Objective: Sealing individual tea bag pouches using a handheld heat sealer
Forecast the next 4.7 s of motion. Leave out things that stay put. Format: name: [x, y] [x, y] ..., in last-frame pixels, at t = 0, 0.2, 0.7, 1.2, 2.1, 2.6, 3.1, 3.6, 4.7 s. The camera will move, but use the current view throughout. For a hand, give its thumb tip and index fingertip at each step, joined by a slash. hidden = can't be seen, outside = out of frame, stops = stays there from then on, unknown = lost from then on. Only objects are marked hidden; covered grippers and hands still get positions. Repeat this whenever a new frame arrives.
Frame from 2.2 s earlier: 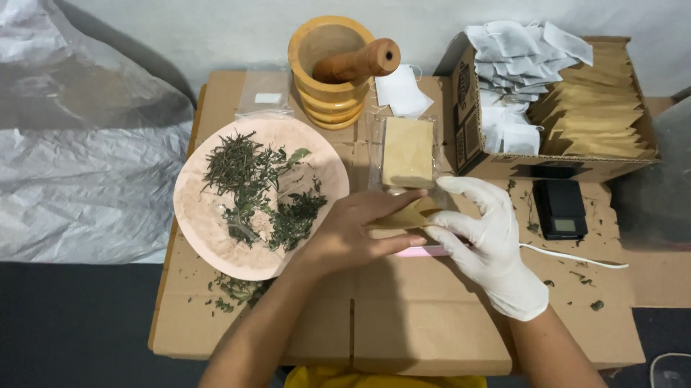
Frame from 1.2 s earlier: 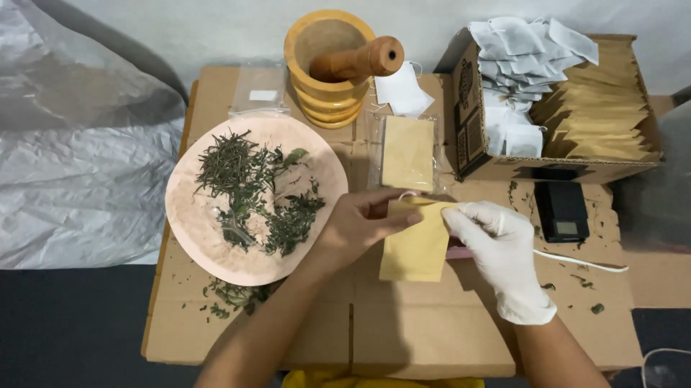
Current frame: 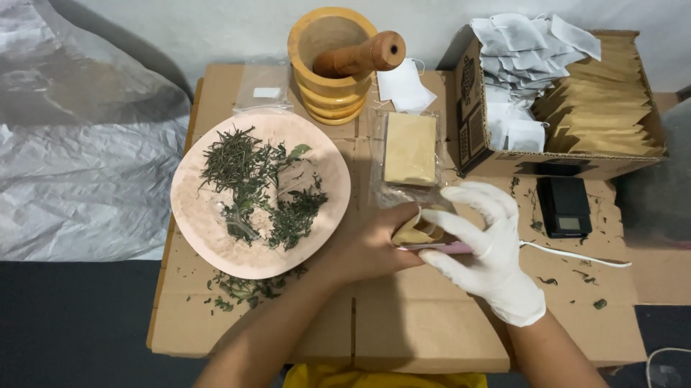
tan kraft paper pouch: [413, 230] [412, 225] [418, 227] [414, 227] [426, 257] [422, 276] [419, 260] [424, 218] [418, 229]
left hand: [439, 256]/[429, 230] [439, 255]/[435, 213] [449, 254]/[448, 208] [436, 243]/[437, 227] [426, 220]/[429, 204] [409, 222]/[421, 215] [422, 219]/[429, 188] [403, 207]/[401, 166] [407, 200]/[409, 204]
right hand: [420, 257]/[424, 214] [422, 248]/[424, 218] [416, 253]/[426, 223] [431, 224]/[437, 194] [441, 219]/[444, 198] [444, 240]/[433, 225] [438, 231]/[434, 211] [447, 203]/[445, 201] [442, 207]/[453, 181]

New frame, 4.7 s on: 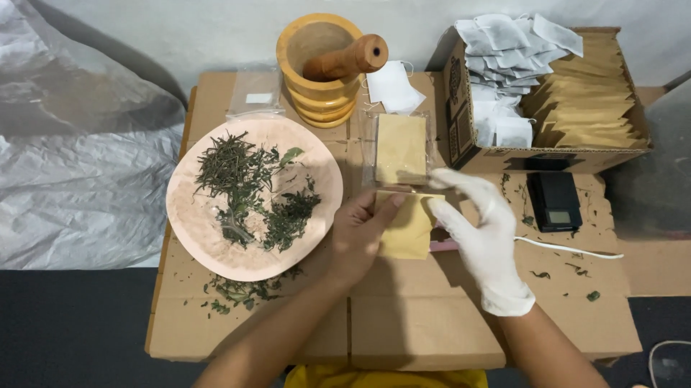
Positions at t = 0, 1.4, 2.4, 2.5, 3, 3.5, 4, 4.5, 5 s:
tan kraft paper pouch: [407, 225] [401, 232] [360, 186] [367, 188] [395, 219] [397, 221] [381, 211] [346, 192] hidden
pink handheld heat sealer: [444, 244] [444, 244] [427, 218] [449, 191] [436, 211] [437, 210] [436, 208] [454, 201] [431, 218]
left hand: [395, 197]/[398, 202] [407, 201]/[401, 199] [347, 164]/[347, 164] [363, 166]/[360, 166] [397, 202]/[399, 195] [394, 196]/[391, 191] [370, 183]/[370, 183] [324, 166]/[326, 160] [416, 190]/[420, 164]
right hand: [429, 202]/[438, 177] [417, 215]/[421, 211] [413, 241]/[423, 215] [439, 217]/[447, 178] [417, 234]/[430, 209] [418, 228]/[432, 210] [415, 229]/[426, 212] [434, 216]/[442, 200] [415, 238]/[424, 214]

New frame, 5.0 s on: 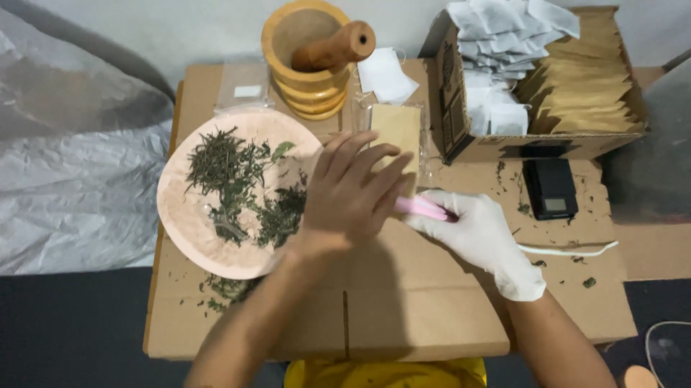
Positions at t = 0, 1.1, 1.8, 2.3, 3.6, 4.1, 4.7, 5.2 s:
tan kraft paper pouch: hidden [378, 162] [373, 165] [383, 178] [604, 87] [605, 92] [636, 92] [621, 114]
pink handheld heat sealer: [425, 209] [418, 205] [441, 176] [429, 224] [449, 237] stops
left hand: [408, 183]/[412, 155] [393, 207]/[392, 233] [391, 218]/[397, 232] [408, 216]/[417, 228] [578, 83]/[582, 79] [570, 93]/[558, 101] [607, 88]/[605, 88] [573, 103]/[571, 123]
right hand: [410, 230]/[419, 205] [398, 218]/[400, 203] [436, 188]/[434, 184] [418, 246]/[431, 202] [680, 89]/[669, 89] outside/[681, 89] outside [679, 77]/[675, 107]

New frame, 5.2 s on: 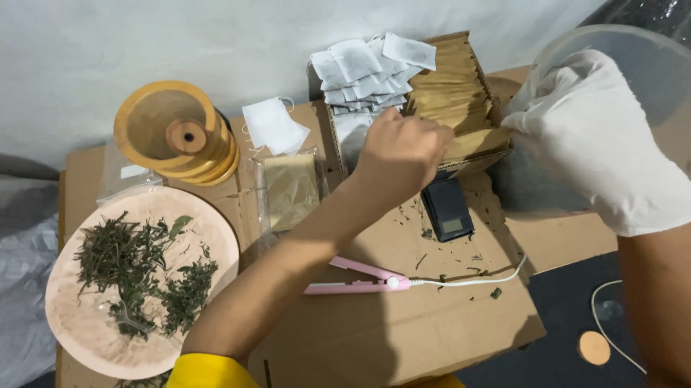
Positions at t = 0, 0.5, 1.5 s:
tan kraft paper pouch: [477, 143] [477, 154] [460, 149]
left hand: [435, 139]/[440, 156] [422, 161]/[450, 146] [425, 160]/[440, 144]
right hand: [515, 105]/[519, 132] [562, 121]/[552, 128] [497, 132]/[497, 142]

